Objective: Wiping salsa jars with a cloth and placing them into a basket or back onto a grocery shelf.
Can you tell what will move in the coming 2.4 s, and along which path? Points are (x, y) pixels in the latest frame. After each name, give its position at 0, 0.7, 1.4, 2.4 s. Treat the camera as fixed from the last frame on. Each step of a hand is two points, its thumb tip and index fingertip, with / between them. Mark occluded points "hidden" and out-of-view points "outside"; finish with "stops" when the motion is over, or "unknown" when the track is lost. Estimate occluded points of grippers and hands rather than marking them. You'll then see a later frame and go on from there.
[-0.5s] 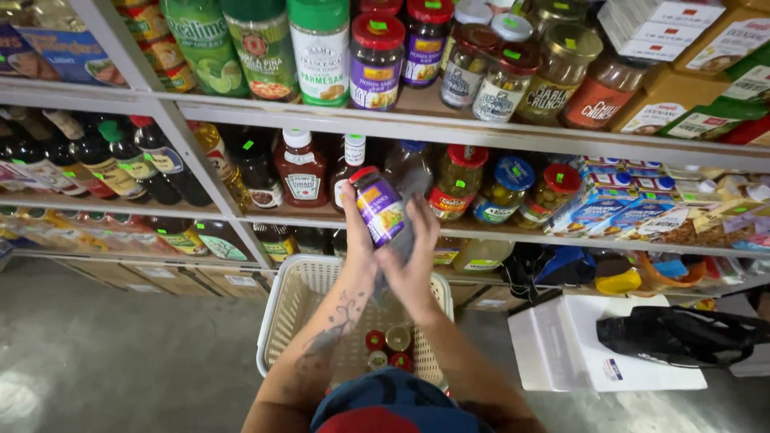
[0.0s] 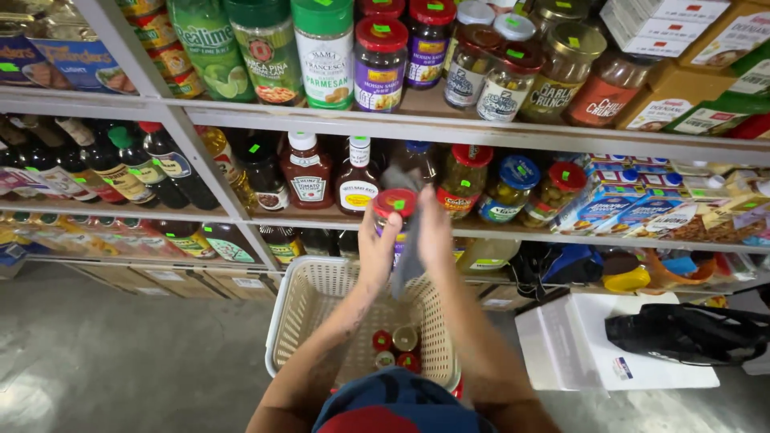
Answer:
red-lidded jar with purple label: (392, 223) (408, 218) (400, 212) (393, 204)
gray cloth: (408, 249) (423, 266) (408, 272) (429, 195)
left hand: (403, 212)/(390, 192) (405, 208)/(396, 173) (377, 189)/(378, 169) (410, 195)/(382, 181)
right hand: (411, 195)/(414, 170) (432, 204)/(411, 203) (428, 203)/(412, 202) (405, 209)/(423, 176)

